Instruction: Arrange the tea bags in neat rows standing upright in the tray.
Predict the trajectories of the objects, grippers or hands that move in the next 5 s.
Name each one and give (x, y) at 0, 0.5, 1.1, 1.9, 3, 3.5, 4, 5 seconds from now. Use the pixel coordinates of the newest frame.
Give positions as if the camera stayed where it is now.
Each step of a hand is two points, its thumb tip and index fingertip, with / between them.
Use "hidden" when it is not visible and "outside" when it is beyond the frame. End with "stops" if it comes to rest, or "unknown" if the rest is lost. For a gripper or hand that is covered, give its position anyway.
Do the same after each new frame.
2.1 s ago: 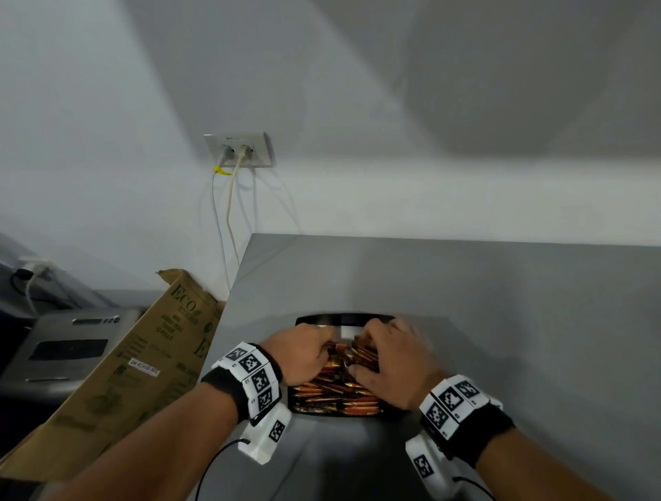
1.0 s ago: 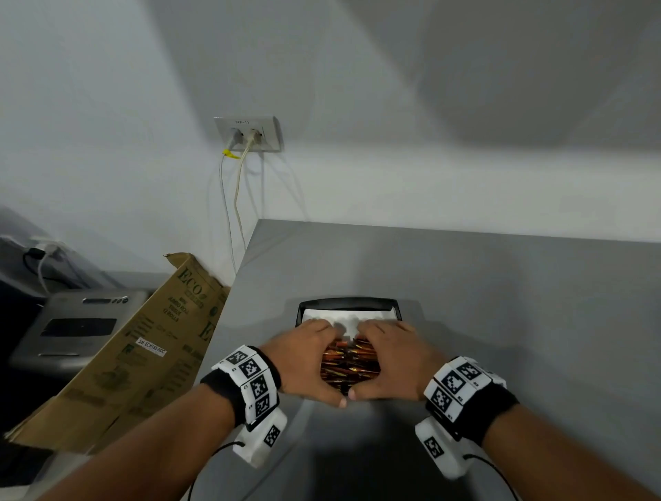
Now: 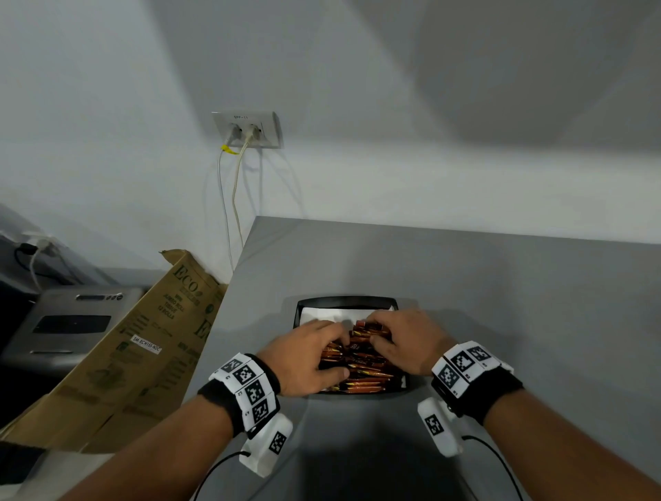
bunch of orange-black tea bags: (364, 335) (373, 325) (367, 298) (354, 340) (330, 321) (350, 308) (353, 307) (355, 310)
left hand: (349, 369)/(351, 340) (349, 364)/(340, 339) (360, 310)/(346, 284) (363, 324)/(371, 315) (334, 313)/(333, 299) (345, 311)/(346, 281) (347, 298)/(344, 291) (354, 317)/(353, 299)
right hand: (369, 336)/(364, 326) (377, 333)/(377, 323) (373, 304)/(377, 293) (348, 367)/(331, 300) (366, 320)/(355, 309) (371, 303)/(359, 294) (375, 298)/(368, 290) (371, 305)/(357, 295)

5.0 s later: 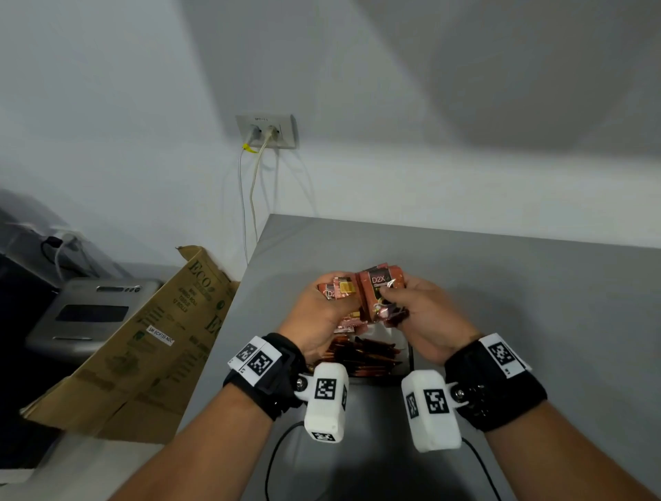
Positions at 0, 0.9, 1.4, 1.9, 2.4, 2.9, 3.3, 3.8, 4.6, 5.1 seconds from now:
bunch of orange-black tea bags: (364, 295) (365, 299) (364, 296) (360, 301) (356, 314) (360, 311) (353, 299) (302, 298) (327, 301) (294, 292)
left hand: (362, 302)/(362, 285) (337, 297)/(346, 279) (337, 283)/(345, 283) (341, 277)/(358, 279) (364, 301)/(369, 283) (368, 316)/(371, 287) (373, 310)/(356, 273) (312, 292)/(305, 272) (335, 306)/(328, 277) (309, 289)/(300, 275)
right hand: (379, 291)/(366, 281) (393, 297)/(379, 284) (386, 291)/(372, 281) (368, 309)/(366, 283) (359, 359)/(357, 262) (347, 347)/(343, 274) (373, 288)/(369, 283) (395, 286)/(385, 288) (369, 272)/(363, 261) (365, 275)/(352, 279)

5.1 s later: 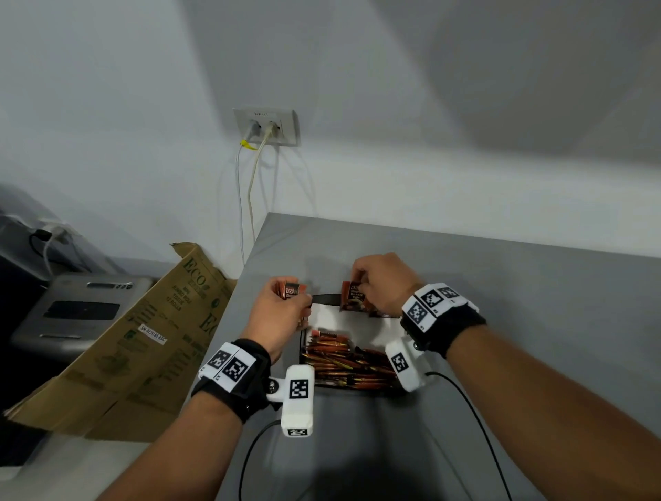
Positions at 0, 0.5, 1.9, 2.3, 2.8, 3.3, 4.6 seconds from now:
bunch of orange-black tea bags: (293, 299) (288, 303) (268, 296) (261, 305) (273, 312) (288, 291) (331, 299)
left hand: (309, 296)/(300, 281) (305, 305)/(300, 291) (288, 291)/(278, 283) (277, 303)/(270, 295) (279, 312)/(282, 297) (310, 292)/(304, 281) (349, 315)/(343, 287)
right hand: (368, 282)/(354, 286) (368, 288)/(353, 293) (335, 276)/(326, 280) (336, 289)/(329, 293) (337, 288)/(326, 283) (375, 270)/(370, 261) (347, 294)/(341, 283)

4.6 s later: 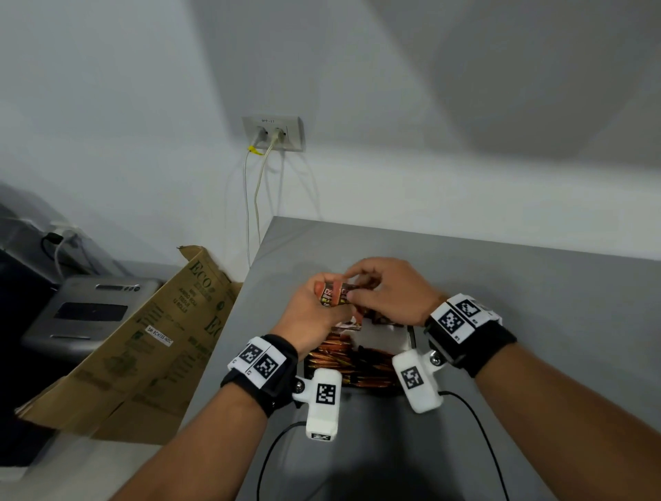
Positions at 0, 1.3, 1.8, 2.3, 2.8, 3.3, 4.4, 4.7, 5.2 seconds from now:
bunch of orange-black tea bags: (335, 299) (326, 303) (324, 309) (322, 311) (324, 308) (321, 307) (325, 303) stops
left hand: (352, 314)/(346, 287) (338, 321)/(326, 296) (283, 319)/(282, 302) (286, 320)/(285, 304) (285, 320)/(283, 307) (283, 321)/(281, 308) (313, 325)/(320, 314) (316, 338)/(315, 311) (323, 339)/(311, 315)
right hand: (350, 294)/(345, 283) (334, 297)/(328, 292) (337, 288)/(322, 296) (336, 301)/(321, 302) (339, 292)/(328, 293) (343, 289)/(332, 296) (363, 332)/(358, 330) (332, 344)/(333, 323) (329, 339)/(333, 333)

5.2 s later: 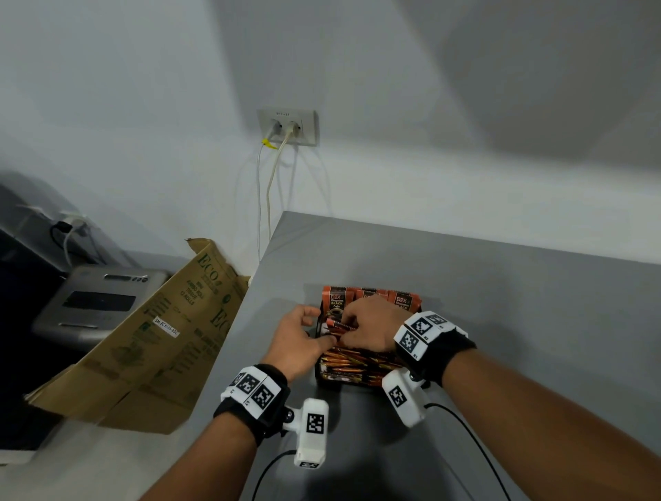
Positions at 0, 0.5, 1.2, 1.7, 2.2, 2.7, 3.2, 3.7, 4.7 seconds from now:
bunch of orange-black tea bags: (336, 327) (339, 325) (355, 288) (372, 309) (373, 301) (371, 304) (367, 304) (371, 300) (373, 294)
left hand: (334, 336)/(322, 312) (336, 341)/(326, 316) (360, 279)/(377, 265) (376, 293)/(384, 283) (359, 288)/(368, 272) (361, 299)/(360, 277) (365, 309)/(355, 270) (355, 306)/(344, 273) (368, 318)/(367, 289)
right hand: (341, 337)/(344, 331) (347, 316)/(341, 316) (364, 285)/(359, 283) (358, 336)/(351, 272) (398, 289)/(402, 257) (388, 297)/(390, 291) (381, 306)/(383, 292) (391, 293)/(394, 285) (388, 278)/(382, 267)

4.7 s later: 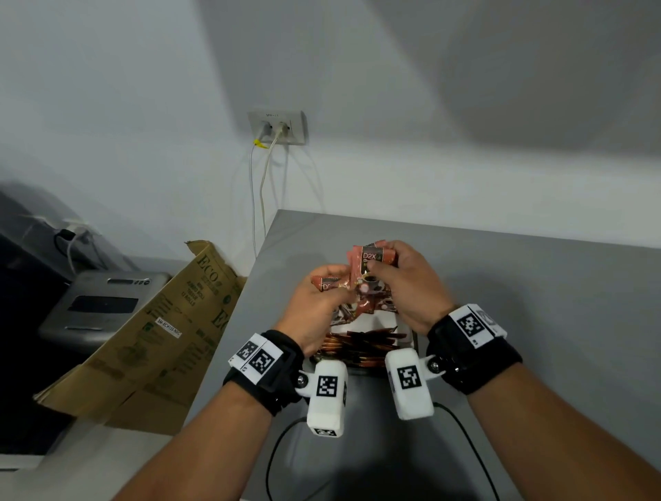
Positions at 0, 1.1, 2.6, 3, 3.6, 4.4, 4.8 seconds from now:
bunch of orange-black tea bags: (357, 276) (351, 298) (359, 287) (347, 297) (343, 313) (315, 309) (315, 312)
left hand: (356, 300)/(354, 274) (345, 297)/(351, 285) (335, 291)/(335, 284) (356, 294)/(370, 288) (353, 305)/(361, 292) (323, 295)/(319, 279) (323, 310)/(324, 286)
right hand: (373, 262)/(367, 252) (364, 285)/(349, 280) (368, 295)/(365, 274) (346, 300)/(339, 280) (327, 349)/(319, 284) (404, 289)/(393, 288) (405, 290)/(396, 289)

